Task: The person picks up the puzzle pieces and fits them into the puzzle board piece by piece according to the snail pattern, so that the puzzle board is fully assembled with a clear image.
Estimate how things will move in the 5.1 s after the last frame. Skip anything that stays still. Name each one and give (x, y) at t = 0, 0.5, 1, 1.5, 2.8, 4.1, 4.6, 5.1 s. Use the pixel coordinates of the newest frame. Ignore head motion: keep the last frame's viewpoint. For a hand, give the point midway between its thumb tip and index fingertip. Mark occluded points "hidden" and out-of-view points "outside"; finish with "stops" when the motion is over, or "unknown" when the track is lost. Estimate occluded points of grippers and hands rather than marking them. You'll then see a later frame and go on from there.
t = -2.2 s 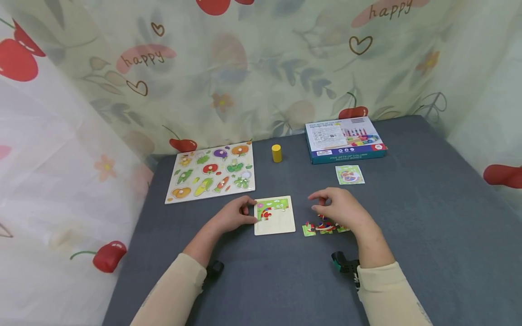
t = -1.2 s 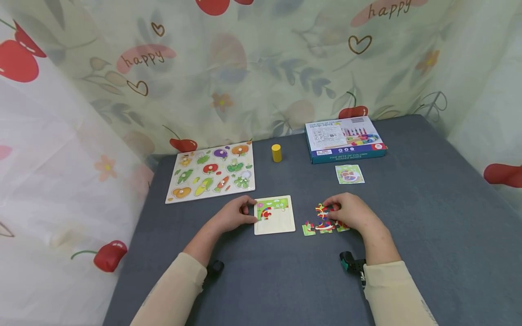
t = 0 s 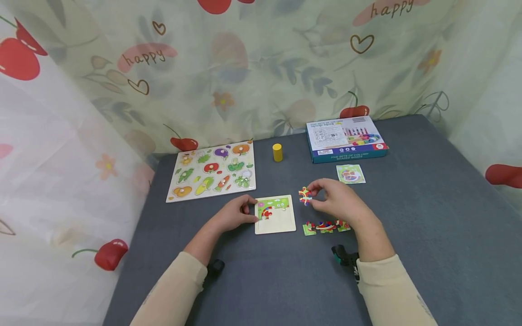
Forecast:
red snail-shell center puzzle piece: (306, 196) (289, 196) (278, 207) (274, 213) stops
right hand: (308, 195) (291, 197) (281, 204) (276, 211) (274, 212) (273, 213) (271, 215) (274, 209)

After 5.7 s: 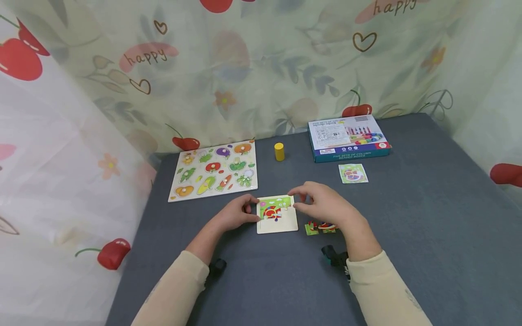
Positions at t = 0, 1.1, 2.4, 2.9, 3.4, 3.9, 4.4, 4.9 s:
green and white edge puzzle piece: (342, 209) (342, 209) (342, 208) (334, 200) (318, 196) (302, 194) (289, 206) (287, 212)
right hand: (291, 200) (331, 197) (342, 207) (335, 201) (320, 195) (304, 193) (292, 204) (290, 209)

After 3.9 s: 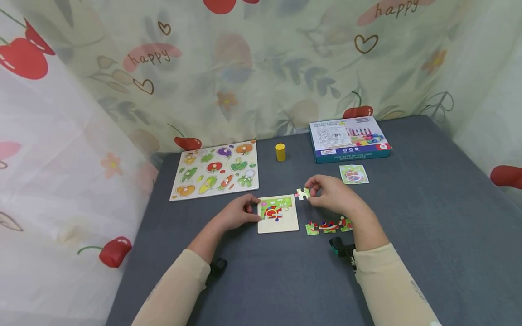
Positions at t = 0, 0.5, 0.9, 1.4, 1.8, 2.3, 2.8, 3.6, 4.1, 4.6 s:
green and white edge puzzle piece: (303, 194) (290, 206) (288, 212) stops
right hand: (305, 194) (293, 204) (291, 209) (283, 210) (283, 211) (284, 211) (287, 213) (284, 211) (286, 206) (291, 207)

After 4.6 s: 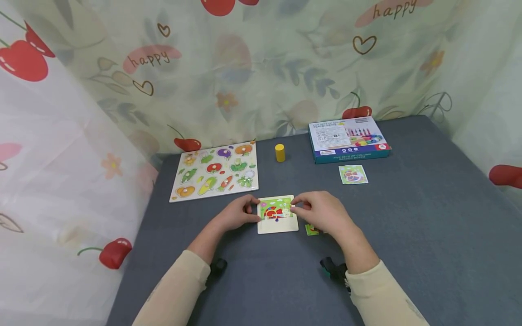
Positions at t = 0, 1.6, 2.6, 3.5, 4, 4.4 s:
mostly green corner puzzle piece: (312, 230) (311, 229) (293, 209) (270, 218) (267, 223) (266, 224)
right hand: (290, 207) (312, 227) (297, 210) (275, 217) (269, 219) (266, 221)

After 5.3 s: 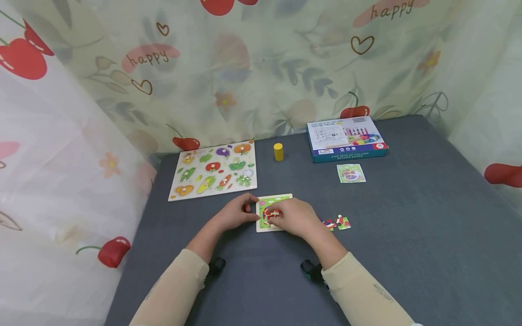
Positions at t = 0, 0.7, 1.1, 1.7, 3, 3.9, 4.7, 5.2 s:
red and purple striped edge puzzle piece: (329, 224) (329, 224) (329, 224) (329, 224) (326, 223) (300, 205) (275, 218) (275, 221)
right hand: (268, 216) (283, 208) (298, 207) (320, 212) (328, 222) (303, 206) (279, 218) (276, 221)

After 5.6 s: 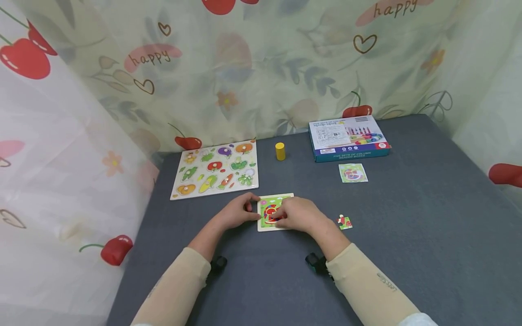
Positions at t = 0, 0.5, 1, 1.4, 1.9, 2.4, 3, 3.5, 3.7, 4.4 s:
green and red corner puzzle piece: (345, 222) (345, 222) (345, 222) hidden hidden hidden (344, 222) (343, 220) (342, 220) (311, 210)
right hand: (273, 220) (274, 219) (279, 213) (287, 212) (306, 210) (326, 211) (342, 219) (344, 221) (342, 221) (315, 211)

